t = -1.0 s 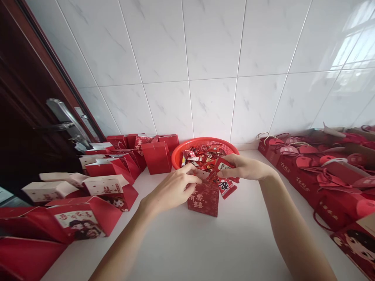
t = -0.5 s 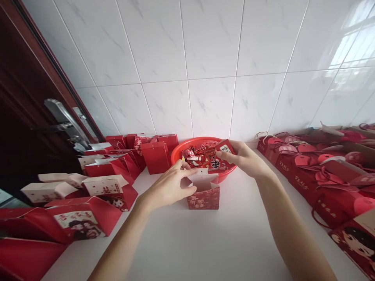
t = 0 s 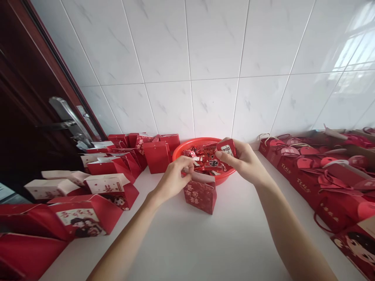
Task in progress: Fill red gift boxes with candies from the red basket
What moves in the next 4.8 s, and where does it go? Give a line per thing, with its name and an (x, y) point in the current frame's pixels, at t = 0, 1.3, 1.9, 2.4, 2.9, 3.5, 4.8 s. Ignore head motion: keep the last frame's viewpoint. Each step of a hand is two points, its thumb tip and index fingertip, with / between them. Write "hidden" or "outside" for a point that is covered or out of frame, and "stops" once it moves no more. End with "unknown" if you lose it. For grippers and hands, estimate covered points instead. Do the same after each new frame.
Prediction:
red floral gift box with gold characters: (200, 194) (200, 194) (200, 196) (201, 193) (207, 181) (208, 183) (213, 181)
red candy packets with white labels: (226, 151) (207, 164) (199, 177) hidden hidden hidden hidden
left hand: (190, 173)/(196, 173) (197, 191)/(203, 173) (197, 190)/(203, 173) (201, 184)/(204, 173) (196, 167)/(197, 162) (194, 161)/(193, 149) (188, 154)/(192, 148)
right hand: (215, 152)/(216, 156) (200, 165)/(194, 165) (197, 174)/(197, 174) (212, 157)/(212, 158) (212, 168)/(208, 158) (215, 154)/(216, 155) (222, 160)/(223, 165)

